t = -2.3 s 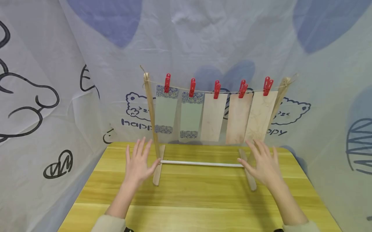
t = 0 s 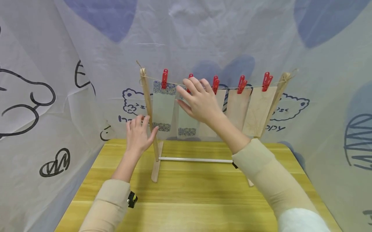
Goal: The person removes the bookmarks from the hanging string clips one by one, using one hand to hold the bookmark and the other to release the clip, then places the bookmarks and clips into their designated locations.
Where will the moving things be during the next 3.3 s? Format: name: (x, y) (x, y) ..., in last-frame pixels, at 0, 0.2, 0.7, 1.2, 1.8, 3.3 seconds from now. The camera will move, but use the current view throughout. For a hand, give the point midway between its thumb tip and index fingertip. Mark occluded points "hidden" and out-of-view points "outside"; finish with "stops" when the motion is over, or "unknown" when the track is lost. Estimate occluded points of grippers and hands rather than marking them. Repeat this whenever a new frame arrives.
right hand: (176, 95) (173, 88) (168, 78) (164, 75) stops

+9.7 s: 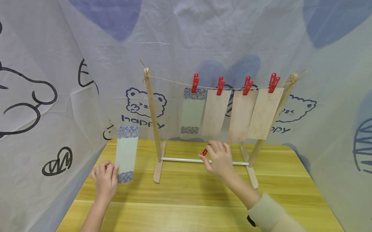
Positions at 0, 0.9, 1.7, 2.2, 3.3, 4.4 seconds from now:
pale green bookmark with blue patterned ends: (126, 155) (119, 169) (112, 182) (108, 188) (104, 196) (103, 195)
red clothespin: (205, 152) (204, 170) (202, 184) (201, 187) hidden hidden
left hand: (119, 166) (110, 178) (103, 189) (99, 194) (94, 201) (91, 202)
right hand: (200, 150) (199, 166) (197, 178) (196, 180) (197, 179) (198, 175)

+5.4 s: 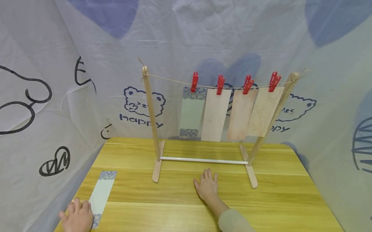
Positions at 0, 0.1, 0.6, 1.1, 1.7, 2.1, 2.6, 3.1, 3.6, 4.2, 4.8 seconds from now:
left hand: (91, 204) (91, 204) (91, 203) (93, 199) (105, 182) (116, 171) (134, 160) (147, 148) (154, 137) (162, 129) (170, 125)
right hand: (196, 174) (196, 174) (196, 174) (197, 174) (198, 167) (198, 161) (204, 148) (209, 134) (208, 122) (206, 102) (203, 88)

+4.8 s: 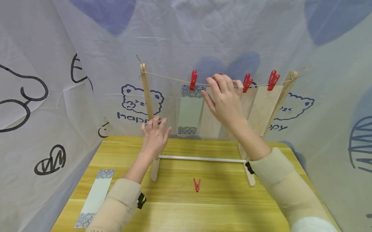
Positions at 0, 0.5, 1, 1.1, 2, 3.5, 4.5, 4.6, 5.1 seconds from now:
pale green bookmark with blue patterned ends: (190, 110) (190, 110) (190, 110) (190, 110) (190, 110) (188, 112) (185, 111) (183, 111) (180, 113)
red clothespin: (193, 80) (193, 80) (193, 80) (193, 80) (193, 80) (194, 80) (198, 76) (200, 76) (206, 84)
left hand: (169, 124) (175, 123) (179, 121) (179, 121) (181, 124) (177, 125) (174, 126) (173, 126) (168, 128)
right hand: (203, 87) (197, 77) (195, 75) (195, 75) (191, 76) (191, 77) (197, 72) (199, 73) (204, 82)

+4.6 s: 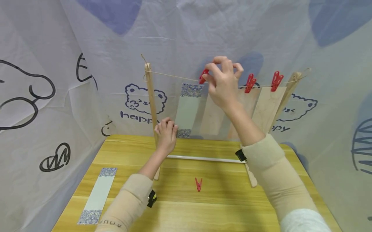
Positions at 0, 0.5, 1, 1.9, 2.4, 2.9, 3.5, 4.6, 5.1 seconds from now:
pale green bookmark with blue patterned ends: (187, 111) (183, 112) (177, 116) (168, 123) (161, 126) (154, 131) (144, 137) (128, 156) (122, 165)
red clothespin: (204, 76) (210, 84) (215, 93) (221, 111) (223, 119) (226, 128) (225, 137) (221, 155) (219, 163)
left hand: (176, 125) (171, 127) (167, 130) (158, 137) (152, 140) (146, 145) (136, 152) (121, 168) (114, 176)
right hand: (203, 73) (208, 82) (212, 92) (218, 111) (219, 118) (222, 126) (220, 136) (216, 153) (214, 159)

